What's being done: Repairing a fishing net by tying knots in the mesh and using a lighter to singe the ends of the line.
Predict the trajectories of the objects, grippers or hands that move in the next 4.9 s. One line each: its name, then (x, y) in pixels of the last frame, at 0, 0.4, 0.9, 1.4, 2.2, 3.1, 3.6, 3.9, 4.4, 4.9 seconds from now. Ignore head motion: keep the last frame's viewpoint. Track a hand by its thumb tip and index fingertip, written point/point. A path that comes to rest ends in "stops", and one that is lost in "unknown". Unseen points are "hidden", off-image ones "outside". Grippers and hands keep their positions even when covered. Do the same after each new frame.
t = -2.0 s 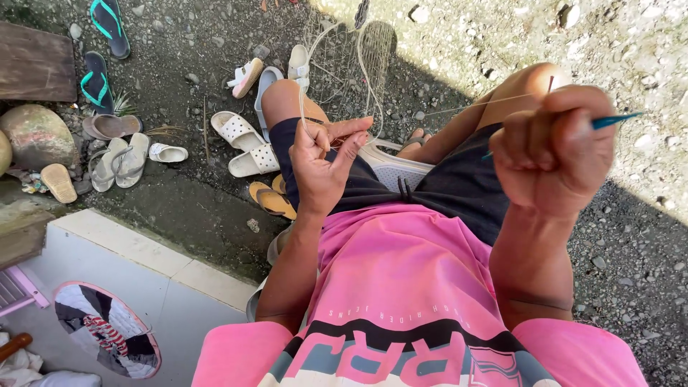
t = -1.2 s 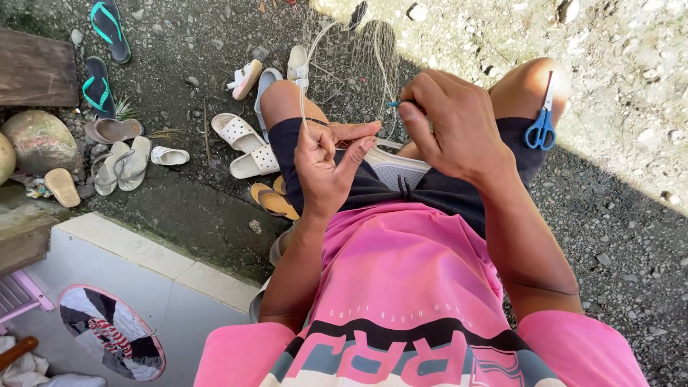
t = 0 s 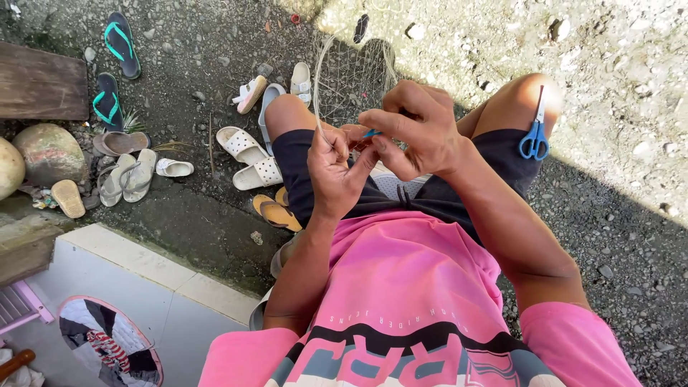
clear fishing net with white cord: (355, 77) (344, 83) (357, 75) (368, 77) (356, 87) (363, 95) (349, 82) (349, 82) (353, 83) (366, 68)
blue netting needle: (373, 133) (367, 275) (391, 135) (375, 142) (449, 188) (467, 203) (383, 132) (384, 138) (392, 138) (376, 149)
left hand: (375, 144)/(337, 161) (367, 150)/(327, 152) (379, 150)/(341, 163) (365, 131)/(348, 161) (381, 147)/(345, 155) (377, 150)/(348, 166) (373, 163)/(325, 159) (351, 148)/(329, 155) (347, 142)/(333, 156) (398, 147)/(352, 149)
right hand: (379, 136)/(363, 122) (374, 283)/(358, 273) (390, 132)/(387, 128) (379, 139)/(387, 115) (428, 185)/(411, 172) (420, 202)/(407, 201) (388, 123)/(390, 122) (383, 126)/(390, 130) (388, 131)/(398, 132) (393, 150)/(367, 132)

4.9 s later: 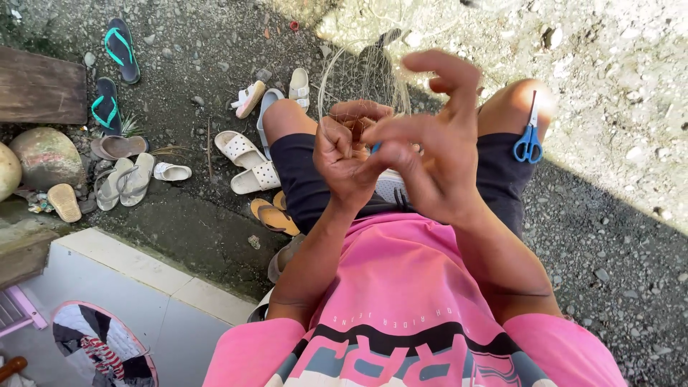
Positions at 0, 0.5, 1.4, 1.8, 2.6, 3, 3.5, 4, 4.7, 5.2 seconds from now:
clear fishing net with white cord: (365, 71) (366, 74) (373, 93) (364, 85) (357, 89) (385, 91) (375, 80) (419, 90) (392, 88) (383, 92)
blue netting needle: (376, 148) (395, 150) (484, 149) (415, 141) (484, 154) (479, 136) (452, 113) (560, 97) (481, 176) (457, 159)
blue-handled scissors: (530, 135) (530, 135) (530, 135) (530, 135) (530, 135) (530, 135) (530, 135) (516, 126) (445, 168) (423, 150)
left hand: (397, 148)/(351, 150) (395, 156)/(343, 146) (392, 152)/(353, 168) (374, 138)/(346, 153) (384, 155)/(317, 125) (400, 135)/(366, 159) (399, 129)/(361, 155) (428, 118)/(414, 144) (400, 140)/(368, 158) (395, 150)/(361, 164)
right hand: (392, 149)/(367, 132) (402, 158)/(399, 145) (441, 160)/(454, 128) (401, 131)/(396, 131) (448, 167)/(439, 168) (438, 141)/(420, 139) (438, 119)/(424, 103) (536, 99)/(547, 94) (433, 177)/(431, 167) (403, 154)/(406, 148)

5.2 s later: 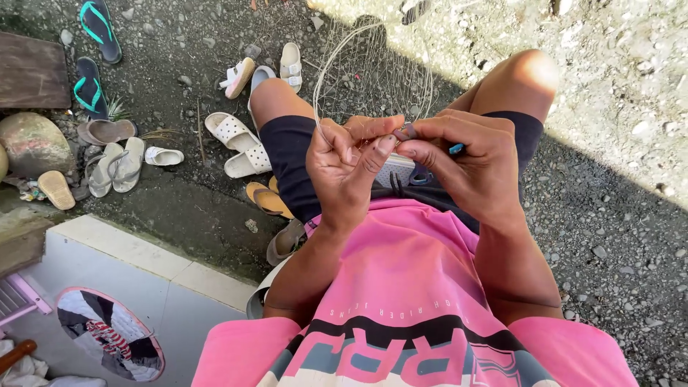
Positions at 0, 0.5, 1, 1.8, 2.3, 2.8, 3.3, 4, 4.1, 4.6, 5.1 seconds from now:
clear fishing net with white cord: (374, 73) (376, 72) (371, 69) (348, 75) (362, 79) (428, 82) (400, 70) (362, 68) (359, 69) (383, 70) (403, 81)
blue netting needle: (456, 148) (450, 148) (446, 155) (431, 156) (451, 160) (521, 143) (510, 136) (542, 82) (545, 83) (459, 104) (477, 137)
blue-handled scissors: (419, 138) (421, 141) (417, 130) (401, 144) (421, 150) (495, 129) (484, 124) (514, 118) (518, 117) (538, 112) (538, 112)
left hand: (388, 139)/(352, 154) (388, 132)/(353, 151) (384, 129)/(351, 147) (341, 128)/(316, 139) (309, 116)/(314, 114) (370, 94)/(390, 85) (337, 105)/(352, 88) (317, 120)/(323, 101) (318, 121)/(323, 99) (354, 121)/(349, 108) (351, 128)/(336, 132)
right hand: (397, 143)/(400, 136) (398, 132)/(397, 130) (405, 128)/(399, 127) (403, 147)/(401, 144) (426, 147)/(421, 148) (494, 131)/(494, 130) (478, 129)/(484, 123) (535, 76)/(543, 69) (535, 78)/(537, 72) (446, 98)/(414, 90) (447, 124)/(438, 121)

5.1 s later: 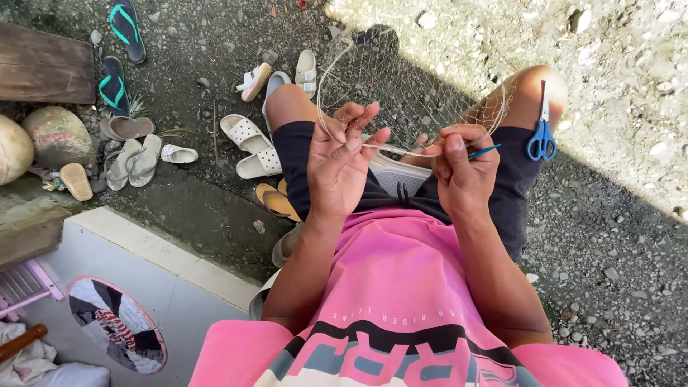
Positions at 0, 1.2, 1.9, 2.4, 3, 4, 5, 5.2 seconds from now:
clear fishing net with white cord: (411, 95) (377, 96) (358, 89) (364, 87) (350, 83) (341, 82) (355, 95) (354, 90)
blue netting needle: (482, 152) (518, 115) (428, 154) (424, 150) (427, 135) (411, 140) (542, 84) (560, 102)
blue-handled scissors: (542, 131) (493, 127) (401, 139) (402, 130) (411, 145) (384, 134) (520, 136) (530, 155)
left hand: (357, 138)/(343, 141) (346, 135)/(324, 147) (365, 141)/(337, 146) (373, 141)/(345, 148) (351, 138)/(330, 145) (345, 140)/(316, 148) (303, 137)/(314, 139) (309, 132)/(310, 130)
right hand: (453, 138)/(444, 134) (501, 111)/(492, 94) (403, 154)/(391, 131) (399, 141)/(402, 126) (384, 136)/(385, 130) (377, 140)/(380, 134) (519, 75)/(507, 86) (550, 89)/(547, 99)

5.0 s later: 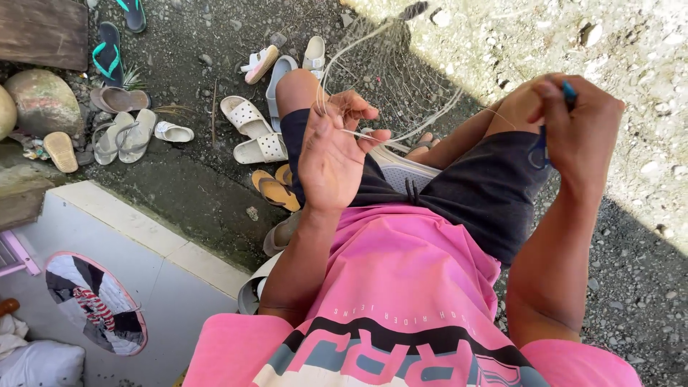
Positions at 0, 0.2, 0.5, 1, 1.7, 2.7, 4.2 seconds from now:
clear fishing net with white cord: (389, 84) (388, 79) (400, 74) (394, 72) (405, 85) (385, 76) (375, 70)
blue netting needle: (568, 91) (575, 113) (574, 118) (644, 108) (584, 101) (450, 127) (439, 115)
blue-handled scissors: (541, 142) (540, 162) (546, 139) (548, 150) (549, 138) (432, 129) (418, 134)
left hand: (330, 123)/(340, 126) (337, 118)/(337, 116) (370, 126)/(345, 120) (366, 126)/(342, 122) (372, 129)/(350, 135) (380, 133)/(351, 138) (363, 126)/(334, 135)
right hand: (546, 81)/(532, 91) (567, 99)/(562, 108) (554, 111)/(560, 122) (636, 114)/(629, 100) (547, 101)/(578, 98) (418, 130)/(413, 120) (392, 127)/(400, 117)

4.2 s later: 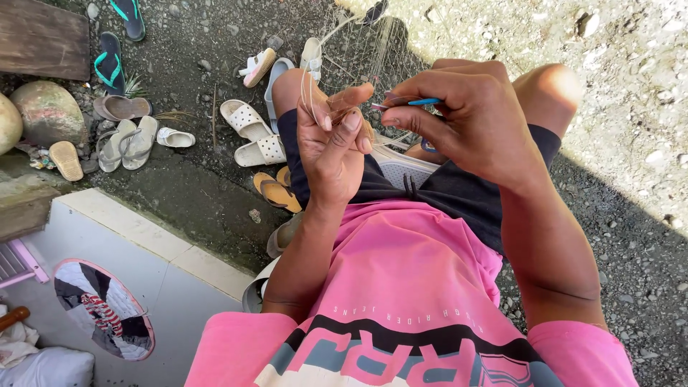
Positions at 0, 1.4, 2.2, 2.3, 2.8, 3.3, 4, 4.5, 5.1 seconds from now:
clear fishing net with white cord: (363, 62) (368, 62) (359, 64) (358, 59) (351, 55) (354, 56) (357, 62) (361, 64) (365, 74)
blue netting needle: (426, 102) (428, 102) (423, 114) (409, 117) (387, 118) (378, 125) (419, 120) (420, 115) (468, 98)
blue-handled scissors: (409, 125) (416, 118) (396, 103) (387, 99) (373, 89) (369, 90) (406, 129) (405, 125) (435, 124)
left hand: (354, 118)/(326, 129) (367, 118)/(340, 126) (346, 122)/(326, 133) (347, 119)/(328, 132) (351, 110)/(323, 126) (352, 109)/(327, 125) (361, 112)/(336, 122) (365, 111)/(341, 121) (345, 115)/(325, 119)
right hand: (380, 116)/(388, 106) (392, 107)/(388, 103) (386, 108)/(396, 100) (379, 99)/(388, 92) (372, 88)/(378, 82) (395, 80)/(377, 81) (383, 124)/(382, 120) (386, 121)/(382, 122) (407, 110)/(415, 103)

